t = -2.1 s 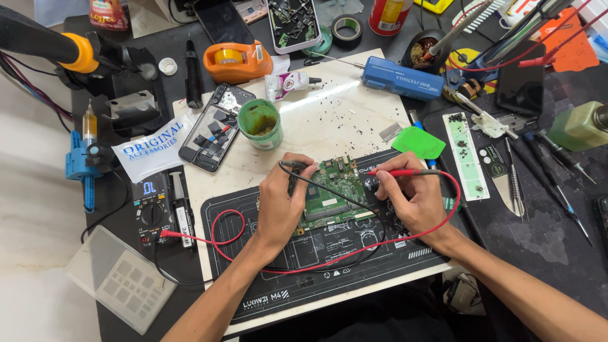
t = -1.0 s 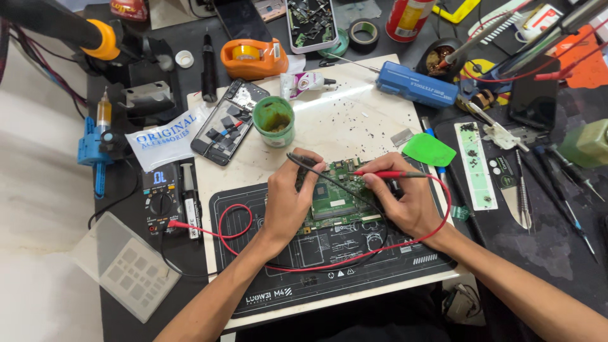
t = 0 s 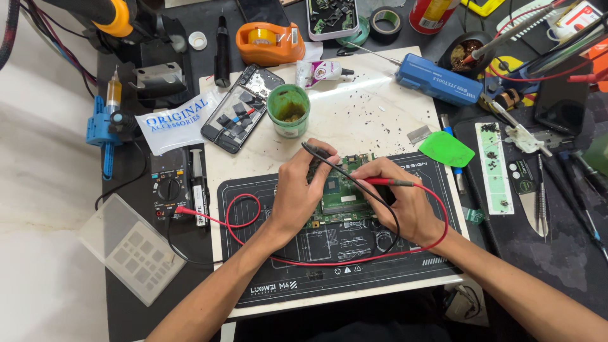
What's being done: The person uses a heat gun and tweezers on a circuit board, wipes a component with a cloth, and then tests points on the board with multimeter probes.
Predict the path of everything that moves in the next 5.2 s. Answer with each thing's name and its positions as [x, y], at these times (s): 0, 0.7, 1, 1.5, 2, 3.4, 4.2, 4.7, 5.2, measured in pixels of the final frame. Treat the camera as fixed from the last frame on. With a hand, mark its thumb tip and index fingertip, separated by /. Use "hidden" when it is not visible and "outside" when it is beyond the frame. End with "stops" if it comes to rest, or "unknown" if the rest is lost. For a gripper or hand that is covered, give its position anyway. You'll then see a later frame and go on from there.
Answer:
red multimeter probe: [382, 181] [382, 170] [379, 172] [377, 171] [391, 183] [226, 185] [239, 191] stops
black multimeter probe: [313, 162] [314, 164] [314, 164] [312, 163] [312, 166] hidden [230, 204] stops
left hand: [334, 159]/[332, 154] [335, 160]/[332, 155] [335, 159]/[332, 155] [335, 159]/[332, 155] [333, 160]/[332, 154] [116, 171]/[112, 156] [306, 236]/[300, 199] [286, 206]/[289, 183] [289, 178]/[294, 156]
right hand: [360, 183]/[358, 174] [358, 176]/[358, 172] [358, 176]/[358, 171] [357, 176]/[356, 171] [374, 175]/[366, 178] [220, 212]/[203, 153] [381, 189]/[370, 155] [397, 186]/[389, 161] [409, 176]/[397, 156]

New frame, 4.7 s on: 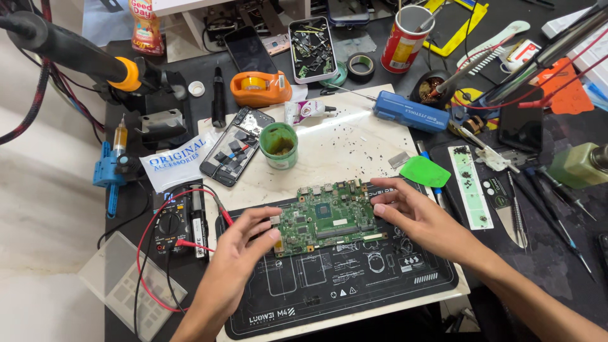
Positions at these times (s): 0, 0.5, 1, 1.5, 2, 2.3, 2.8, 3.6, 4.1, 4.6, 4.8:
green circuit board: [327, 219] [330, 209] [369, 181] [360, 213] [359, 219] [360, 223] [362, 220] [361, 214] [362, 213] [361, 212] [360, 207]
left hand: [276, 234]/[279, 213] [278, 208]/[282, 187] [300, 190]/[312, 172] [284, 225]/[295, 191] [282, 237]/[297, 201] [292, 237]/[301, 203] [296, 229]/[305, 201] [297, 223]/[305, 196] stops
right hand: [379, 209]/[371, 186] [390, 199]/[378, 181] [436, 188]/[430, 187] [437, 217]/[415, 203] [434, 220]/[407, 201] [420, 217]/[398, 193] [416, 210]/[399, 197] [420, 200]/[403, 188] [422, 198]/[407, 189] [421, 195]/[413, 196] [420, 194]/[407, 188]

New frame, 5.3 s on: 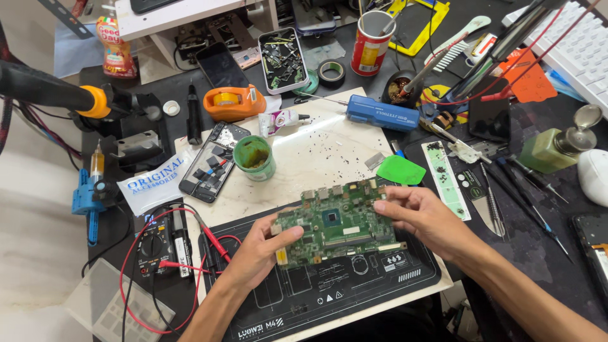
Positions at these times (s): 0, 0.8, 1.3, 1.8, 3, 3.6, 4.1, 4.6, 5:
green circuit board: [334, 224] [334, 225] [332, 220] [335, 220] [350, 217] [355, 222] [351, 203] [389, 206] [387, 209]
left hand: [300, 229]/[311, 214] [304, 237]/[313, 215] [289, 239]/[304, 216] [291, 235]/[304, 217] [313, 211]/[324, 209] [332, 213]/[340, 206] [322, 206]/[335, 203] [360, 253]/[386, 240] [352, 249]/[379, 242]
right hand: [381, 205]/[371, 199] [370, 216]/[360, 211] [373, 209]/[360, 202] [385, 202]/[380, 204] [392, 216]/[398, 162] [368, 259]/[359, 184] [371, 243]/[386, 157] [417, 192]/[434, 153] [420, 189]/[444, 150]

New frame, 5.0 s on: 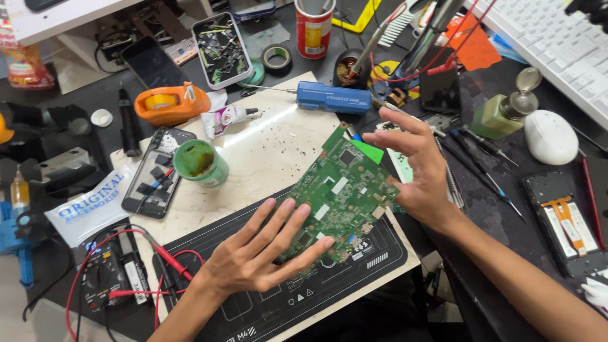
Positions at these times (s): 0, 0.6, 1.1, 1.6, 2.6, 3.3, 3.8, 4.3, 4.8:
green circuit board: [333, 201] [327, 198] [309, 201] [308, 199] [307, 203] [350, 211] outside outside outside
left hand: [304, 247]/[329, 237] [282, 233]/[310, 215] [274, 213]/[283, 206] [271, 208]/[280, 203] [270, 207]/[283, 199] [309, 193]/[326, 189] outside outside outside
right hand: [364, 175]/[380, 133] [375, 179]/[357, 164] [352, 184]/[348, 180] [354, 177]/[352, 181] [355, 175]/[346, 169] [375, 259]/[377, 157] outside outside outside

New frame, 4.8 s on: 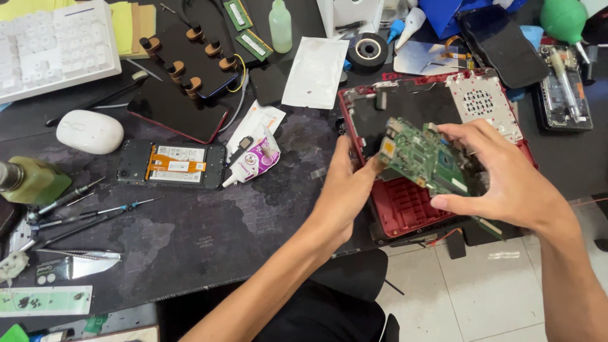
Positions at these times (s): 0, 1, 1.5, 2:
green circuit board: [432, 166] [430, 154] hidden hidden
red laptop palmrest case: [437, 152] [223, 251] outside outside
left hand: [383, 155]/[374, 148] [106, 277]/[110, 251] [157, 325]/[164, 299] outside
right hand: [435, 203]/[438, 131] [440, 186]/[435, 116] unknown

